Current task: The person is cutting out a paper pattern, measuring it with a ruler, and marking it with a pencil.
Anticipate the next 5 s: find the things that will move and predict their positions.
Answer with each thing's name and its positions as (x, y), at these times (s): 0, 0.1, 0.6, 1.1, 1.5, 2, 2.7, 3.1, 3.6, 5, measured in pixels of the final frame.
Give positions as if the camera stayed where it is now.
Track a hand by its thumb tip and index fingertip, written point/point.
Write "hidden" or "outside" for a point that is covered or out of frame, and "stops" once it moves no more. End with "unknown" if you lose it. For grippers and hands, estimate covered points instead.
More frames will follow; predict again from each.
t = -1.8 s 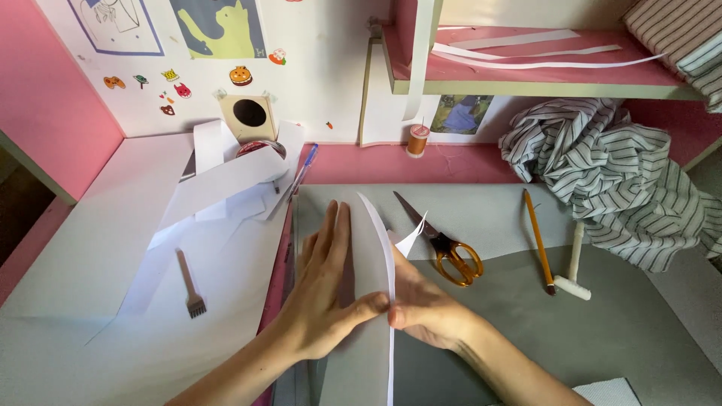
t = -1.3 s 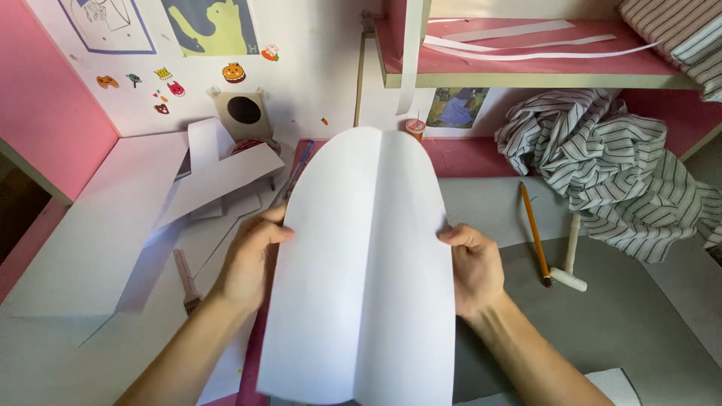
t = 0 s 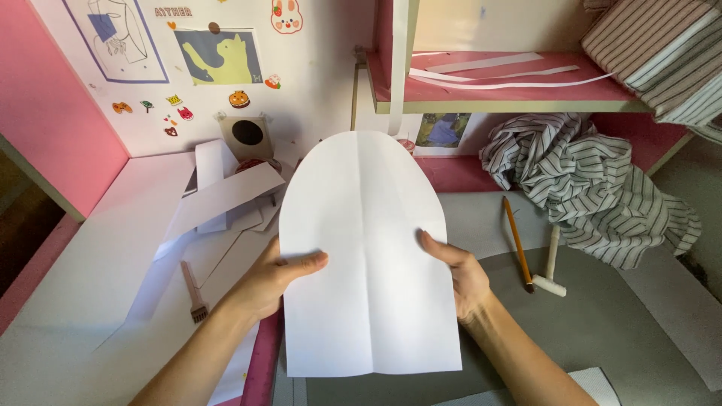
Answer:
white curved paper pattern: (367, 257) (371, 261) (368, 265) (369, 274) (373, 276) (368, 279) (361, 277) (354, 247) (353, 268) (296, 217)
left hand: (334, 262)/(330, 237) (331, 268)/(329, 224) (321, 256)/(303, 181) (327, 254)/(323, 209) (326, 249)/(325, 241) (296, 235)/(322, 215) (316, 281)/(316, 265) (315, 255)/(307, 241) (338, 278)/(338, 210) (333, 258)/(324, 237)
right hand: (422, 239)/(401, 241) (426, 238)/(399, 243) (432, 241)/(408, 236) (403, 238)/(401, 240) (411, 240)/(405, 240) (411, 230)/(395, 241) (416, 242)/(399, 246) (424, 258)/(403, 237) (395, 259)/(373, 233) (392, 245)/(388, 237)

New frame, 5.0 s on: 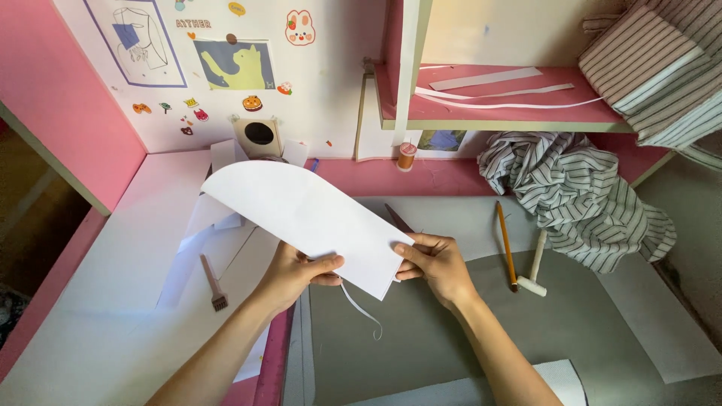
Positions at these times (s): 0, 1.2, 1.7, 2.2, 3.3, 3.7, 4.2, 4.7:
white curved paper pattern: (310, 220) (255, 193) (261, 200) (261, 199) (300, 210) (343, 286) (358, 310) (359, 309)
thin white paper offcuts: (359, 306) (349, 279) (536, 58) (463, 74) (463, 74) (463, 74) (463, 74) hidden
left hand: (343, 259)/(335, 239) (284, 214)/(273, 216) (289, 220)/(284, 213) (292, 218)/(287, 206) (347, 236)/(343, 224) (278, 292)/(270, 259) (287, 323)/(288, 300) (275, 393)/(255, 333)
right hand: (395, 247)/(392, 238) (348, 281)/(361, 289) (505, 56)/(534, 93) (468, 78)/(478, 23) (387, 257)/(383, 242) (425, 313)/(429, 280) (344, 338)/(335, 302) (351, 328)/(332, 302)

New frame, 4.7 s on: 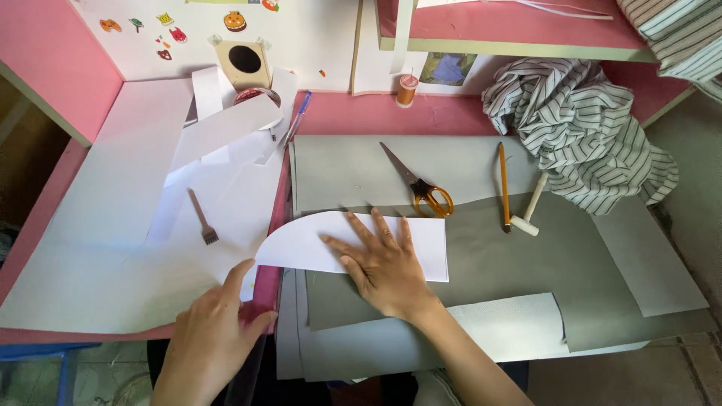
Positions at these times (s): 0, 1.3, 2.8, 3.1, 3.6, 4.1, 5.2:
translucent purple ruler: (265, 295) (409, 277) (418, 268) (416, 268) (416, 265) (416, 263) (417, 253)
orange pencil: (504, 187) (504, 187) (590, 164) (543, 228) (548, 225) (556, 219) (548, 219)
left hand: (272, 317)/(250, 263) (409, 296)/(412, 219) (418, 302)/(420, 223) (414, 306)/(417, 224) (415, 306)/(417, 224) (416, 305)/(417, 223) (417, 301)/(413, 207)
right hand: (345, 260)/(327, 236) (421, 267)/(427, 232) (545, 183)/(543, 160) (556, 203)/(518, 220) (521, 205)/(520, 200) (526, 203)/(520, 199) (519, 205)/(511, 204)

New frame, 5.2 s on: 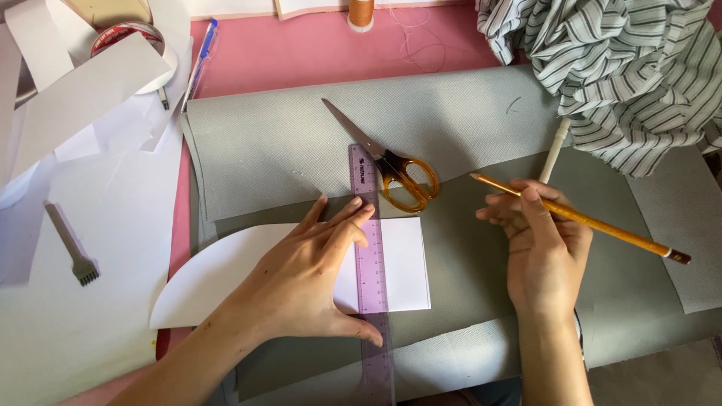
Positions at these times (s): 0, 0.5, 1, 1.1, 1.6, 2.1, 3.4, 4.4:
translucent purple ruler: (372, 288) (371, 290) (372, 299) (372, 301) (373, 303) stops
orange pencil: (578, 218) (578, 207) (522, 258) (498, 269) (474, 268) (454, 255) (511, 206) (489, 359)
right hand: (531, 192)/(518, 191) (535, 187)/(506, 200) (461, 264)/(462, 265) (439, 280)/(438, 281) (425, 284)/(428, 296) (413, 278)/(415, 293) (444, 204)/(449, 209) (447, 322)/(425, 328)

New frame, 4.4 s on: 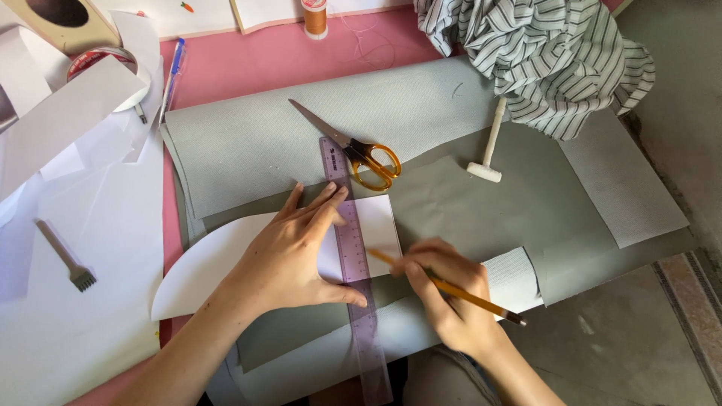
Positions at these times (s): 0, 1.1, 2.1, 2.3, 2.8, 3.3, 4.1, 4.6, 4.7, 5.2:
translucent purple ruler: (354, 268) (410, 276) (480, 266) (481, 264) (487, 262) (491, 267) (484, 255) stops
orange pencil: (447, 286) (465, 282) (492, 253) (508, 262) (513, 259) (481, 261) (480, 245) (473, 247) stops
left hand: (363, 311)/(339, 189) (414, 339)/(386, 262) (371, 301)/(358, 274) (373, 301)/(361, 283) (384, 302)/(364, 280) (383, 299)/(366, 280) (381, 290)/(368, 283) stops
right hand: (411, 263)/(396, 276) (426, 283)/(433, 248) (454, 257)/(464, 235) (462, 260)/(479, 248) (470, 257)/(484, 240) (464, 240)/(467, 251) (442, 236)/(459, 238) (427, 256)/(452, 242) stops

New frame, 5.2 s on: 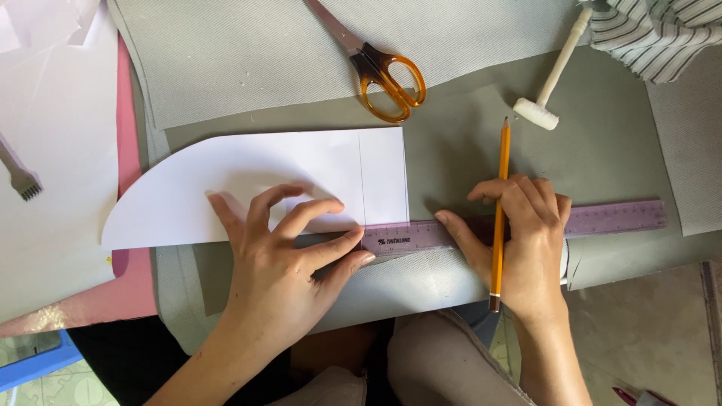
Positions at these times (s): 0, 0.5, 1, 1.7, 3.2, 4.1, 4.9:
translucent purple ruler: (514, 228) (517, 228) (517, 228) (518, 229) (519, 228) (510, 143) (513, 126)
orange pencil: (501, 214) (499, 215) (499, 215) (498, 217) (497, 211) (488, 121) (492, 121)
left hand: (370, 251)/(359, 242) (373, 253)/(361, 242) (372, 255)/(362, 242) (371, 253)/(360, 244) (371, 257)/(360, 232) (357, 217)/(348, 200) (361, 162)/(366, 133)
right hand: (440, 214)/(473, 204) (439, 215)/(473, 203) (439, 215)/(471, 204) (440, 216)/(472, 205) (441, 213)/(472, 199) (433, 131)/(470, 113) (439, 124)/(473, 108)

